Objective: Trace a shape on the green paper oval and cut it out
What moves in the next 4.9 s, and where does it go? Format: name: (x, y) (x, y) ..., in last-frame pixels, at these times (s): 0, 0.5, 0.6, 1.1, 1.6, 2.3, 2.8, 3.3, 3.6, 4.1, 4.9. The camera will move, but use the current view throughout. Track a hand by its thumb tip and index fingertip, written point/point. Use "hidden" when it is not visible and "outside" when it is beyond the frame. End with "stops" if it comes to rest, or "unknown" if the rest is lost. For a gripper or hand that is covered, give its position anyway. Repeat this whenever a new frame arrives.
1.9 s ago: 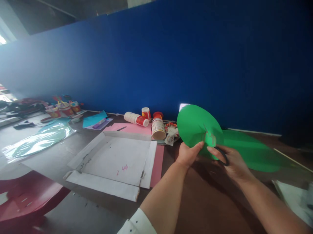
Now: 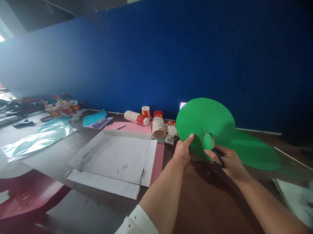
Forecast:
left hand: (195, 134)/(195, 131) (195, 134)/(194, 131) (195, 134)/(194, 131) (195, 134)/(194, 131) (195, 134)/(194, 131) (199, 137)/(194, 132) (200, 137)/(195, 132) (200, 137)/(195, 131) (200, 137)/(195, 131) (203, 140)/(200, 135) (201, 140)/(198, 135)

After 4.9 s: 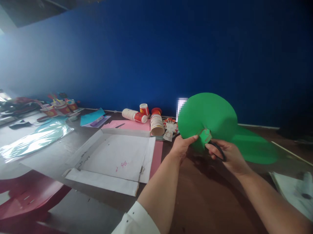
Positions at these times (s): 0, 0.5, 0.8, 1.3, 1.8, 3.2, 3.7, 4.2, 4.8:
green paper oval: (207, 122) (209, 121) (209, 122) (203, 123) (203, 123) (208, 128) (202, 130) (205, 131) (207, 131)
left hand: (199, 136)/(197, 132) (198, 135)/(196, 132) (197, 135)/(195, 132) (197, 135)/(193, 131) (198, 136)/(195, 132) (191, 130)/(188, 128) (196, 136)/(193, 131) stops

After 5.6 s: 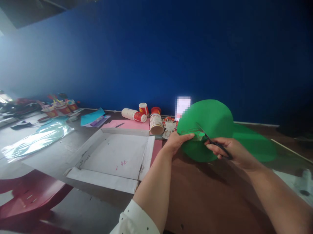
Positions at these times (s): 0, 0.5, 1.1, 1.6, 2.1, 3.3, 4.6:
green paper oval: (205, 130) (203, 131) (206, 130) (207, 130) (209, 129) (210, 125) (204, 127)
black scissors: (214, 143) (214, 143) (215, 143) (214, 143) (214, 142) (210, 138) (214, 141)
left hand: (196, 135)/(194, 130) (196, 135)/(194, 130) (194, 132)/(190, 129) (194, 131)/(190, 129) (193, 130)/(190, 127) (198, 131)/(196, 128) (196, 131)/(193, 130)
right hand: (205, 145)/(204, 145) (205, 145)/(204, 146) (205, 147)/(205, 147) (205, 146)/(205, 146) (205, 145)/(205, 145) (199, 141)/(200, 141) (205, 145)/(205, 145)

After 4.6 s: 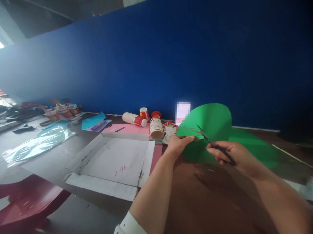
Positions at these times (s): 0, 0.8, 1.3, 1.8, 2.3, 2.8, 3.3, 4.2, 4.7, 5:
green paper oval: (204, 133) (205, 133) (219, 137) (211, 137) (210, 139) (208, 138) (224, 142) (219, 147) (213, 144) (213, 144)
black scissors: (215, 146) (214, 151) (216, 157) (215, 157) (216, 158) (216, 156) (226, 164) (223, 163) (219, 159) (218, 159)
left hand: (196, 137)/(193, 135) (195, 139)/(194, 138) (192, 141)/(191, 144) (194, 140)/(191, 138) (194, 140)/(191, 139) (192, 140)/(192, 140) (195, 141)/(191, 140) (199, 145)/(195, 144) (196, 145)/(192, 143) (196, 145)/(191, 144)
right hand: (205, 151)/(206, 151) (205, 157)/(206, 156) (206, 165)/(207, 164) (204, 165)/(207, 165) (205, 164)/(208, 167) (206, 163)/(207, 163) (212, 175)/(218, 175) (212, 172)/(216, 175) (209, 168)/(211, 170) (210, 170)/(211, 169)

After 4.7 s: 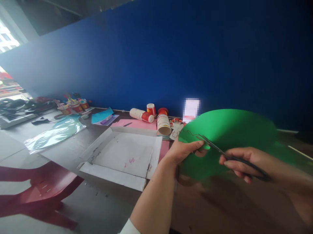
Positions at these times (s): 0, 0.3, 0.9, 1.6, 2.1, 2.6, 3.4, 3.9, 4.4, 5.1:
green paper oval: (224, 142) (224, 142) (222, 141) (218, 141) (218, 141) (218, 141) (221, 142) hidden hidden (216, 139)
black scissors: (229, 157) (229, 157) (226, 155) (225, 154) (225, 154) (222, 154) (224, 155) (224, 156) (223, 153) (222, 150)
right hand: (218, 165)/(220, 168) (219, 167)/(219, 167) (217, 160)/(218, 166) (216, 159)/(217, 165) (214, 162)/(217, 165) (213, 158)/(214, 164) (214, 161)/(216, 164) (214, 161)/(219, 166) unknown

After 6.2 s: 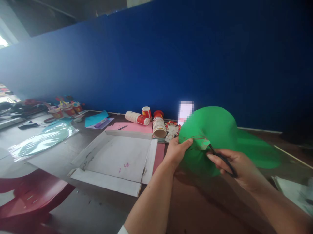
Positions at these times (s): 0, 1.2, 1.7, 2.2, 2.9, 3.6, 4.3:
green paper oval: (208, 139) (208, 142) (206, 144) (208, 144) (207, 144) (208, 143) (214, 135)
right hand: (205, 158)/(207, 159) (207, 159)/(208, 160) (209, 160)/(209, 161) (209, 160)/(209, 161) (210, 159)/(212, 160) (210, 162)/(210, 162) (208, 151)/(207, 151)

